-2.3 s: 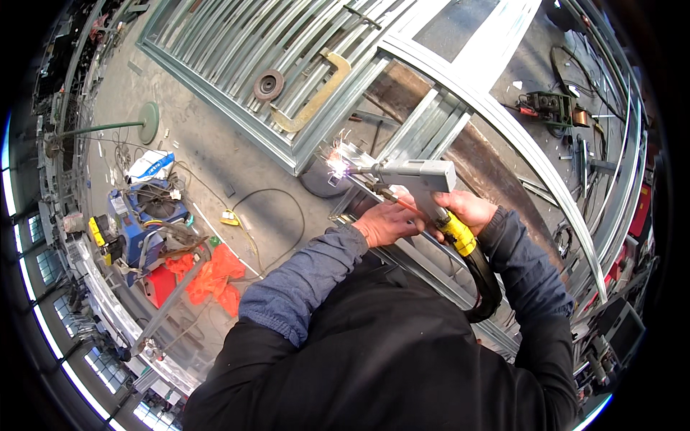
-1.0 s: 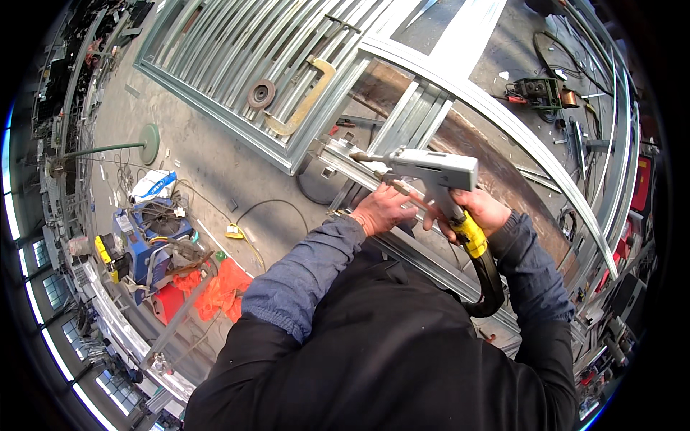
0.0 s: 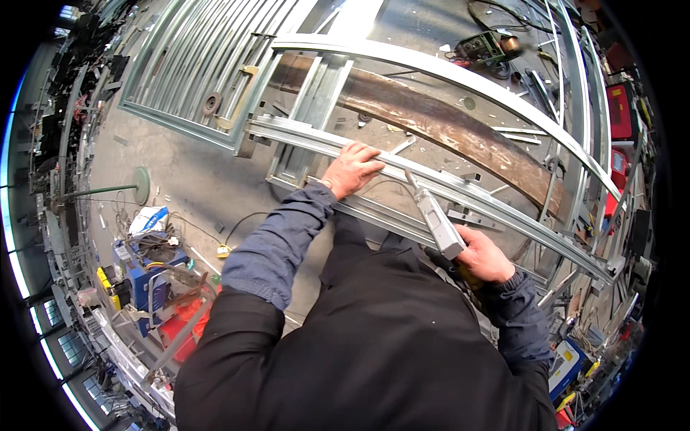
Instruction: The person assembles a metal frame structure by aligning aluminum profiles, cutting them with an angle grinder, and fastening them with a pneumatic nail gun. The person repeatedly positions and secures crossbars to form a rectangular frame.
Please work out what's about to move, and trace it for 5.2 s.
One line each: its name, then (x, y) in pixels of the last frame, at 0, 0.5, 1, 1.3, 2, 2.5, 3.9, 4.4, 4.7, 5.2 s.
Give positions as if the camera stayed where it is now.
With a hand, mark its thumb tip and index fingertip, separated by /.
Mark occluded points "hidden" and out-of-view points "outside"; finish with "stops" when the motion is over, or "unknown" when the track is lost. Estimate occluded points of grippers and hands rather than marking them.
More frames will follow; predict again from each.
gray handheld laser welding gun with yellow-taped handle: (439, 224) (429, 224) (450, 241) (461, 251) (457, 245) stops
left hand: (375, 174)/(381, 165) (377, 175)/(382, 166) (380, 178)/(389, 168) (417, 190)/(427, 183) (417, 190)/(427, 184) (417, 190)/(427, 184) (415, 189)/(425, 165) stops
right hand: (446, 246)/(438, 235) (440, 243)/(435, 230) (459, 261)/(454, 241) (470, 268)/(465, 249) (467, 262)/(463, 245) stops

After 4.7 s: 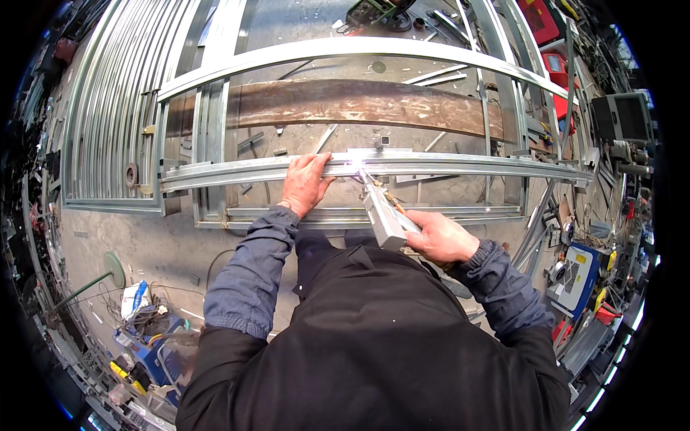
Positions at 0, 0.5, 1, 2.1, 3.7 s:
gray handheld laser welding gun with yellow-taped handle: (385, 218) (385, 219) (388, 217) (416, 136) (419, 139)
left hand: (331, 179)/(329, 153) (331, 178)/(329, 154) (329, 177)/(327, 154) (327, 187)/(329, 162) (325, 191)/(324, 170)
right hand: (401, 234)/(396, 218) (402, 235)/(398, 218) (406, 234)/(400, 220) (430, 135)/(429, 158) (429, 139)/(431, 161)

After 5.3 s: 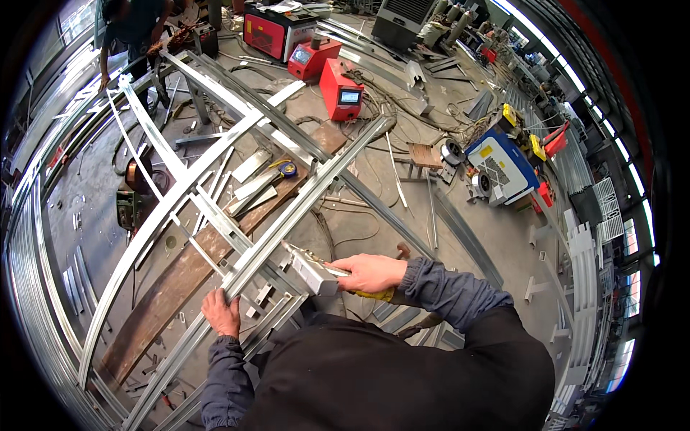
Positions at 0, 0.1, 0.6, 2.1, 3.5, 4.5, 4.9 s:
gray handheld laser welding gun with yellow-taped handle: (316, 275) (311, 270) (300, 269) (294, 283) (295, 284) (322, 254) (325, 216)
right hand: (335, 287)/(326, 273) (333, 279)/(321, 263) (321, 272)/(315, 265) (315, 281)/(307, 271) (315, 285)/(313, 273) (338, 262)/(322, 261) (332, 230)/(326, 232)

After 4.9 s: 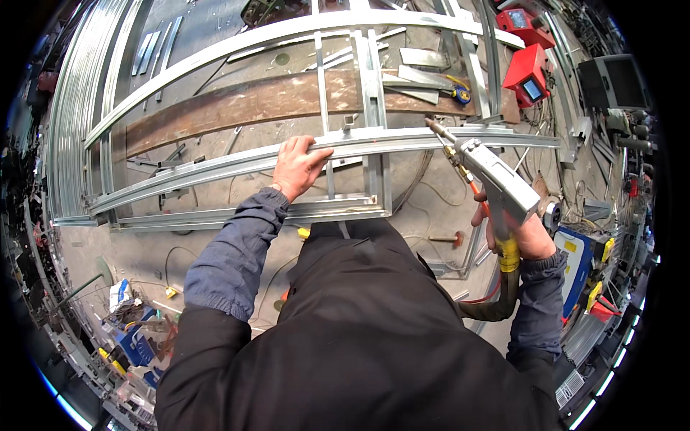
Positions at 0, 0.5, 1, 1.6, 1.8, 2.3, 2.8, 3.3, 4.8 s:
gray handheld laser welding gun with yellow-taped handle: (498, 185) (464, 140) (434, 117) (431, 114) (430, 114) (432, 115) (469, 113) (492, 145) (517, 178)
left hand: (323, 162)/(330, 150) (349, 163)/(351, 149) (348, 167)/(351, 152) (345, 171)/(352, 153) (343, 174)/(352, 154) (342, 172)/(352, 154) (348, 162)/(350, 150) (104, 141)/(81, 156) (417, 176)/(418, 153)
right hand: (500, 208)/(478, 195) (484, 155)/(463, 157) (449, 118)/(443, 138) (445, 115)/(448, 134) (444, 114)/(449, 135) (447, 115)/(449, 136) (487, 120)/(468, 135) (499, 139)/(480, 165) (523, 186)/(502, 190)

